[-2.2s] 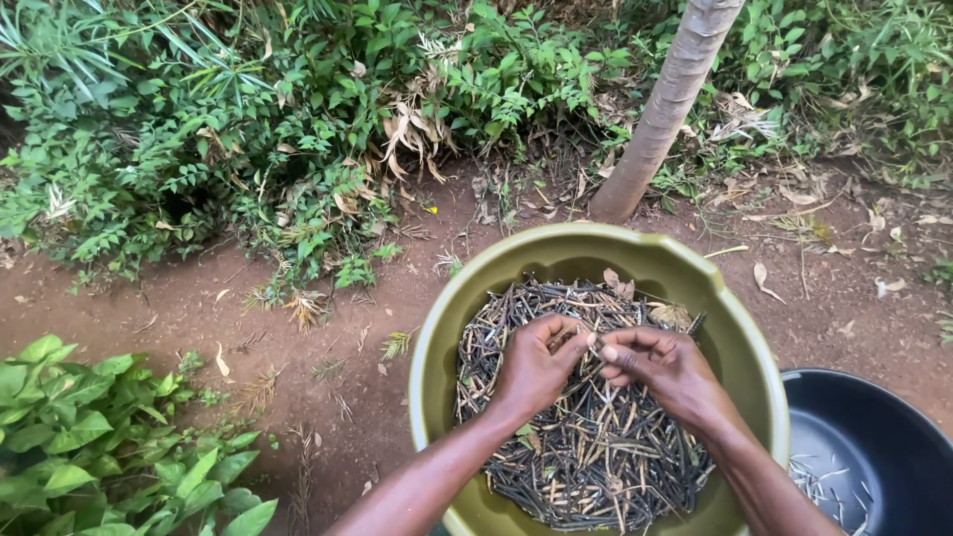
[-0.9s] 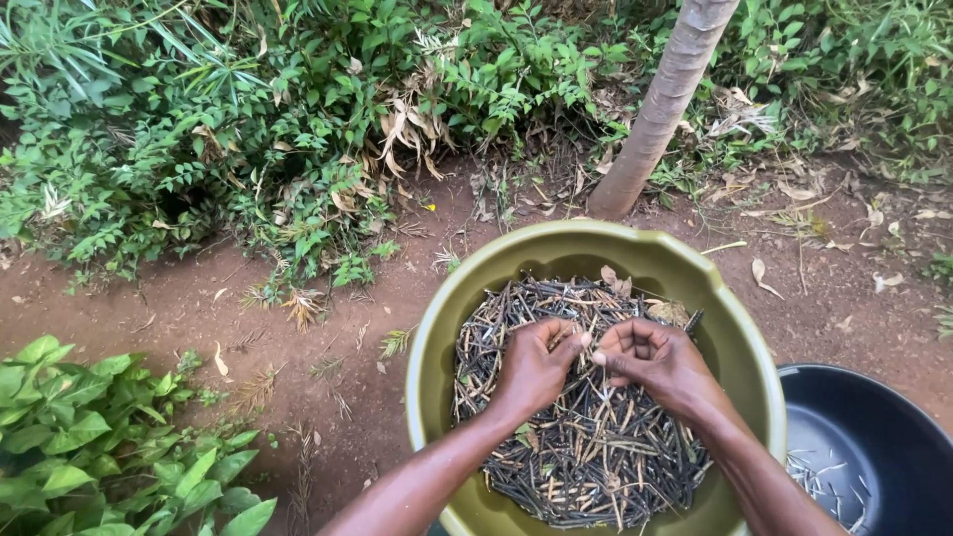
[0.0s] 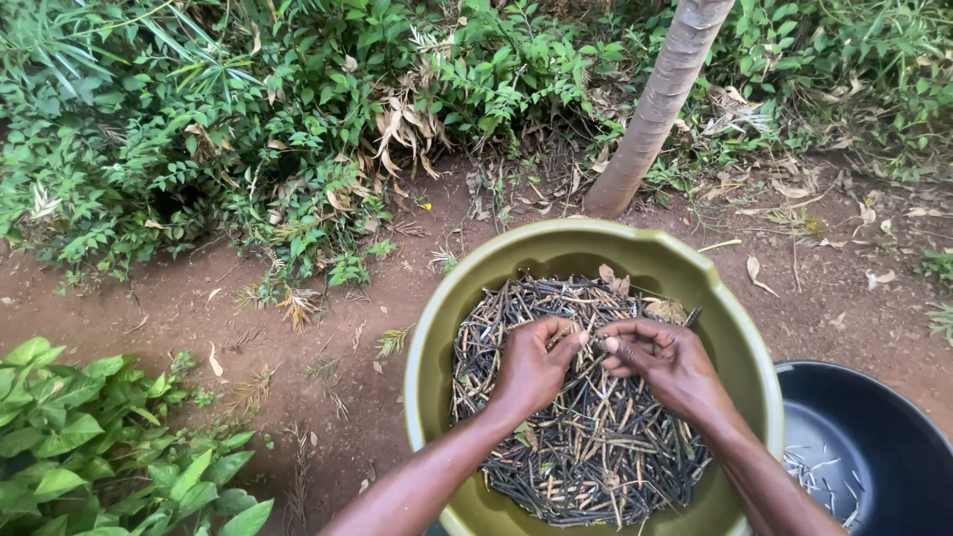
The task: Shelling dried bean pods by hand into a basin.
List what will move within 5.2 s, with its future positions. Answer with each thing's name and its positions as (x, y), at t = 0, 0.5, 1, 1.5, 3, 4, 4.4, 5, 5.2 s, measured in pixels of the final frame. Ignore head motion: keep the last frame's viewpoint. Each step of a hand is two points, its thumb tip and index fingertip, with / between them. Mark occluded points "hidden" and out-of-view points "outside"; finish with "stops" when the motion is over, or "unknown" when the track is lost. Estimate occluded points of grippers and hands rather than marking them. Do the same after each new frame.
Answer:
left hand: (579, 338)/(581, 341) (586, 343)/(589, 344) (591, 349)/(590, 351) (596, 357)/(598, 357) (603, 363)/(578, 332) (582, 334)/(576, 322) (586, 329)/(586, 318) (584, 335)/(584, 333) (586, 335)/(587, 336)
right hand: (607, 348)/(604, 336) (608, 348)/(602, 336) (609, 351)/(605, 342) (611, 352)/(609, 343) (610, 338)/(596, 333) (600, 347)/(595, 335) (600, 359)/(587, 354) stops

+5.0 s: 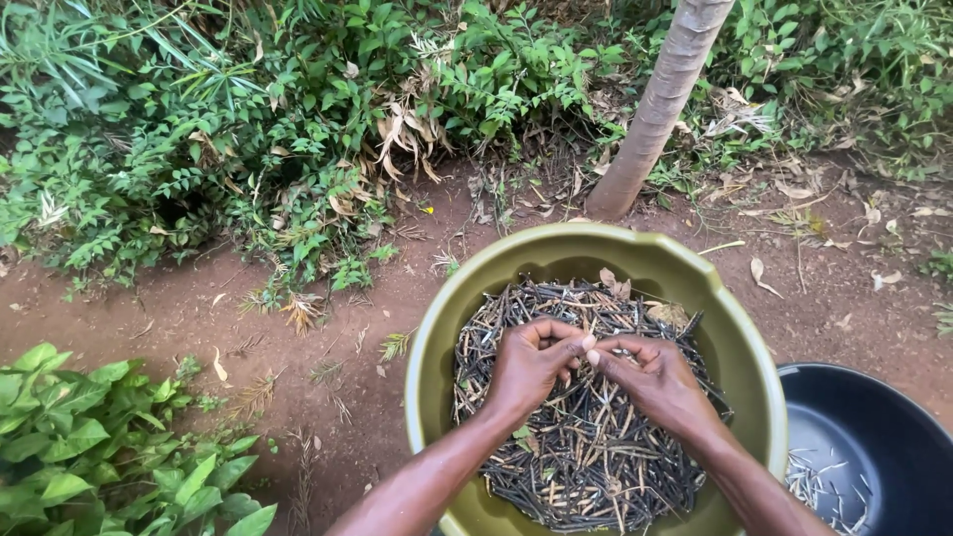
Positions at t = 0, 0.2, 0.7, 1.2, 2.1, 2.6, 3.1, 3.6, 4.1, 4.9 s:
right hand: (597, 359)/(586, 356) (599, 355)/(587, 354) (597, 358)/(586, 357) (605, 361)/(593, 354) (602, 367)/(589, 362) (604, 361)/(591, 362) (598, 359)/(590, 359) (600, 361)/(600, 353) (601, 369)/(606, 370) (612, 346)/(608, 342)

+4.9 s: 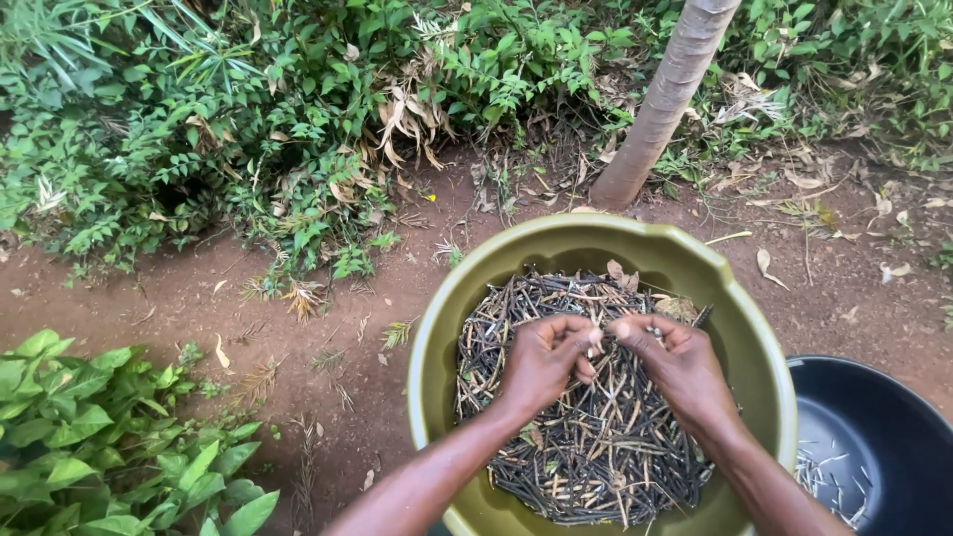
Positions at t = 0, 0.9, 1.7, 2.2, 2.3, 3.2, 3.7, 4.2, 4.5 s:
left hand: (591, 336)/(595, 334) (579, 329)/(586, 325) (594, 335)/(592, 334) (589, 333)/(593, 333) (596, 335)/(592, 338) (590, 330)/(585, 334) (554, 313)/(578, 298) (584, 328)/(595, 295) (595, 339)/(598, 285)
right hand: (621, 339)/(616, 335) (606, 342)/(596, 339) (611, 356)/(598, 352) (612, 362)/(606, 363) (611, 360)/(603, 361) (605, 358)/(601, 361) (623, 332)/(605, 353) (596, 343)/(587, 324) (604, 350)/(578, 340)

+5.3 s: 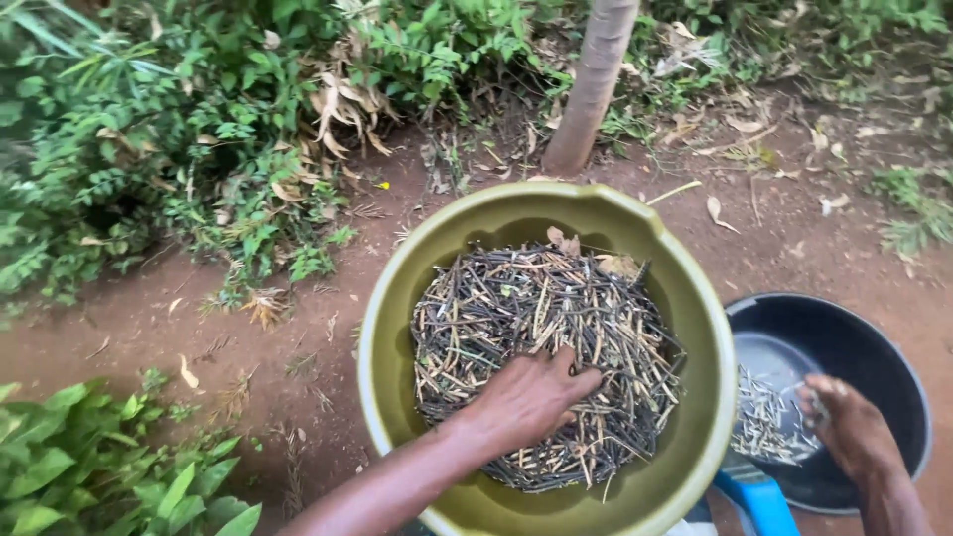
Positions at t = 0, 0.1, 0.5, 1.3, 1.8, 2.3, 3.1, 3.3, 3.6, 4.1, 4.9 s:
small split bean pod: (816, 405) (836, 439) hidden hidden hidden hidden hidden hidden hidden hidden hidden
handful of dried bean pods: hidden hidden hidden hidden (592, 303) (568, 306) (555, 295) (543, 289) (566, 288) (607, 284) (546, 306)
left hand: (561, 389)/(568, 383) (552, 371)/(563, 383) (474, 333)/(491, 343) (454, 308)/(449, 311) (493, 313)/(491, 319) (502, 345)/(516, 327) (528, 309)/(527, 309) (538, 342)/(538, 325) (535, 338)/(538, 336) (558, 358)/(561, 361) (532, 324)/(531, 319)
right hand: (816, 381)/(806, 379) (834, 409)/(828, 421) (847, 333)/(849, 314) (524, 408)/(525, 392) (597, 309)/(582, 321) (572, 333)/(574, 302) (540, 282)/(541, 287) (526, 294)/(528, 297) (557, 277)/(563, 312) (595, 253)/(588, 266) (564, 321)/(560, 322)

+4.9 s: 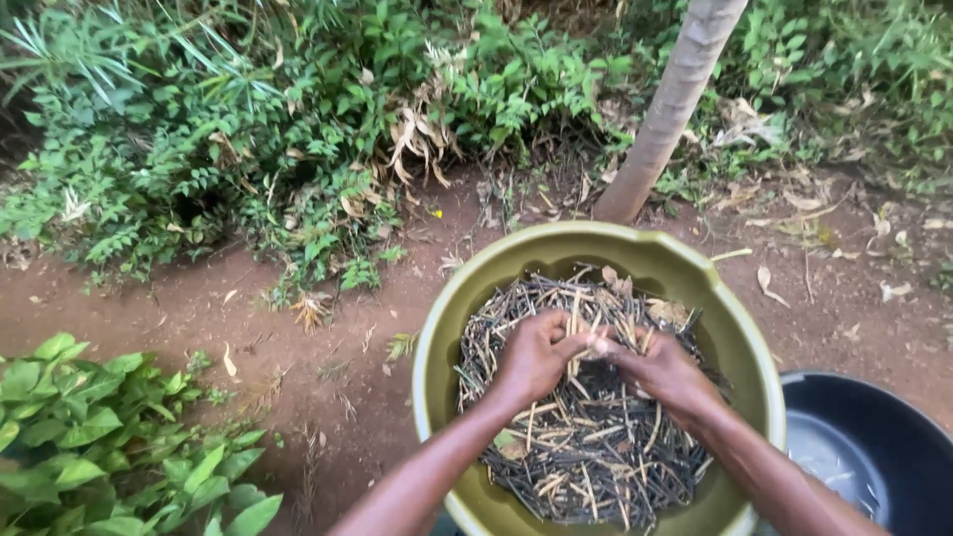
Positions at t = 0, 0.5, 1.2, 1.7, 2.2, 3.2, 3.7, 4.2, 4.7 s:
handful of dried bean pods: (596, 328) (569, 323) (593, 326) (612, 330) (620, 326) (625, 327) (617, 333) (629, 335) (625, 335)
left hand: (581, 342)/(581, 337) (566, 310)/(564, 314) (583, 322)/(577, 319) (588, 334)/(581, 326) (576, 327)/(575, 325) (573, 316)/(584, 318) (585, 304)/(588, 305) (588, 326)/(591, 325) (588, 337)/(586, 327)
right hand: (611, 344)/(606, 346) (598, 338)/(583, 322) (596, 317)/(596, 340) (605, 311)/(597, 323) (596, 334)/(602, 349) (602, 327)/(593, 342) (574, 343)/(618, 323) (599, 340)/(637, 320) (603, 345)/(605, 346)

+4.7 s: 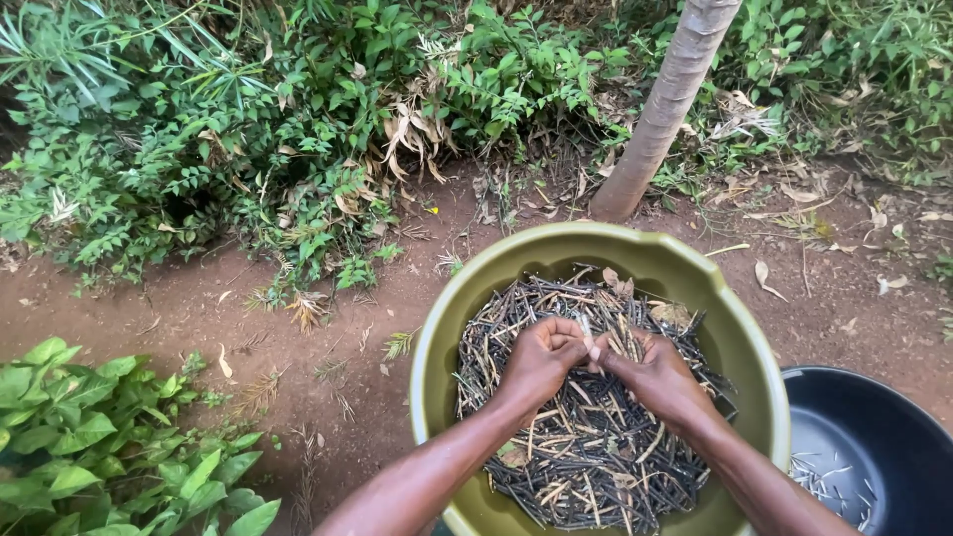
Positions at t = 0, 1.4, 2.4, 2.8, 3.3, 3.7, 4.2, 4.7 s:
pale dried bean pod: (588, 339) (588, 346) (588, 347) (587, 349) (585, 339) (575, 330) (567, 331) (546, 332)
left hand: (589, 345)/(587, 336) (581, 342)/(581, 335) (575, 344)/(579, 337) (581, 347)/(586, 336) (577, 335)/(573, 309) (587, 330)/(598, 329) (592, 339)/(596, 343) (579, 330)/(580, 332)
right hand: (604, 355)/(606, 355) (607, 357)/(610, 379) (619, 358)/(616, 358) (615, 350)/(615, 348) (614, 344)/(618, 338) (601, 362)/(606, 355) (604, 343)/(607, 323) (611, 332)/(610, 352)

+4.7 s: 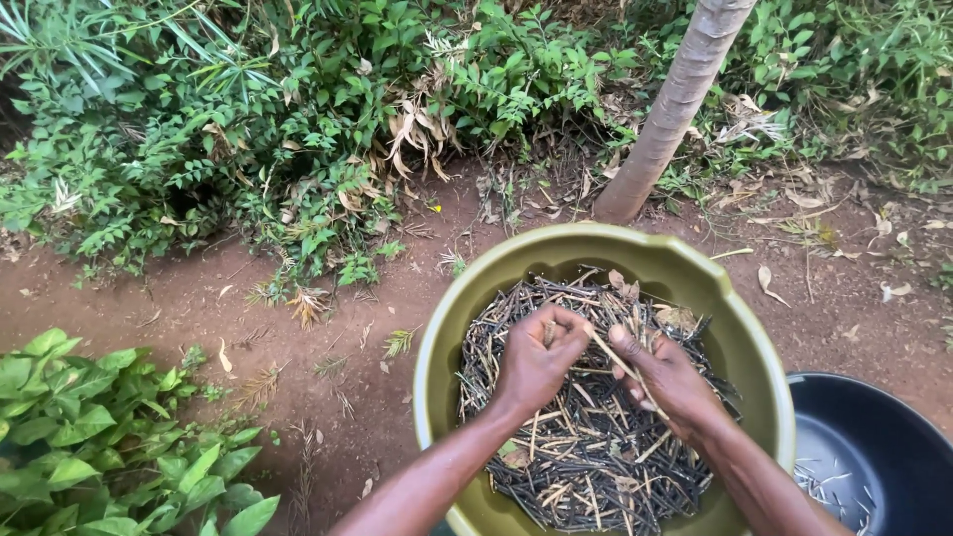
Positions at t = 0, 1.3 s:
right hand: (614, 335)/(613, 355) (601, 354)/(645, 337)

